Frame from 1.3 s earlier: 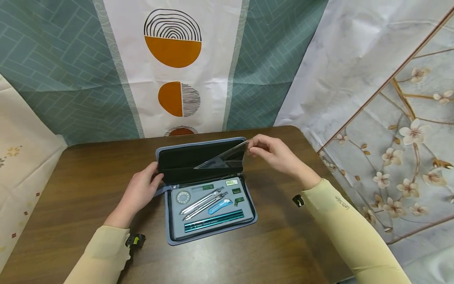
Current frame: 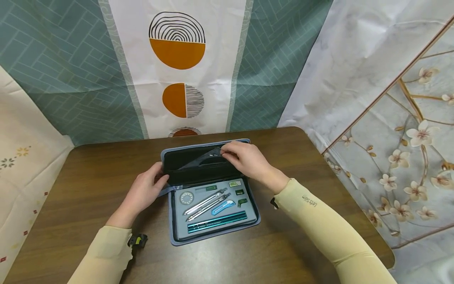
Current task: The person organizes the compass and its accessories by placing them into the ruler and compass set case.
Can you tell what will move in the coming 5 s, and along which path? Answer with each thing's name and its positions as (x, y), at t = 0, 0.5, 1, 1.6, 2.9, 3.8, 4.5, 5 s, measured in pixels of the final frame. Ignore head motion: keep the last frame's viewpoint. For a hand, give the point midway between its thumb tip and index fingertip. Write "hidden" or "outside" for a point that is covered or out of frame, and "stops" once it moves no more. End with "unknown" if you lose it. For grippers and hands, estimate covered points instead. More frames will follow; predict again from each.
blue zippered compass set case: (210, 192) (210, 193) (212, 198) (215, 201) (212, 190) (211, 184) stops
clear plastic set square: (206, 160) (204, 168) (211, 172) hidden hidden hidden hidden hidden
left hand: (166, 174) (166, 168) (174, 170) (208, 219) (214, 211) (212, 203) (211, 204) unknown
right hand: (220, 155) (215, 164) (225, 176) (259, 185) (244, 167) (246, 166) (252, 169) (258, 186)

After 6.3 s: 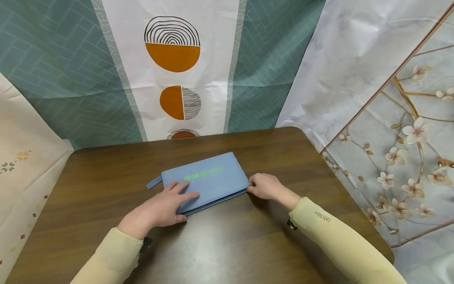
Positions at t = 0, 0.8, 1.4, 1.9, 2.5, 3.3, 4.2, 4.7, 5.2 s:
right hand: (250, 190) (248, 166) (242, 178) (230, 193) (217, 211) (216, 216) (242, 195) (243, 185) (239, 175)

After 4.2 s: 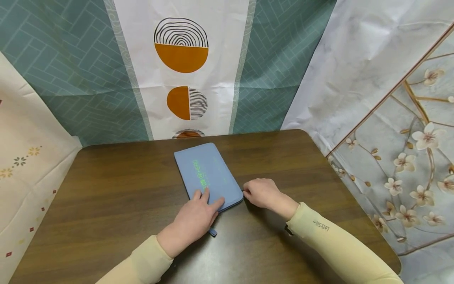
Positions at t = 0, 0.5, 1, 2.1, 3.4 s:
blue zippered compass set case: (208, 177) (208, 178) (206, 175) (203, 174) (195, 178)
left hand: (215, 208) (207, 202) (208, 195) (211, 194) (217, 189)
right hand: (246, 196) (248, 186) (244, 177) (236, 202) (240, 194)

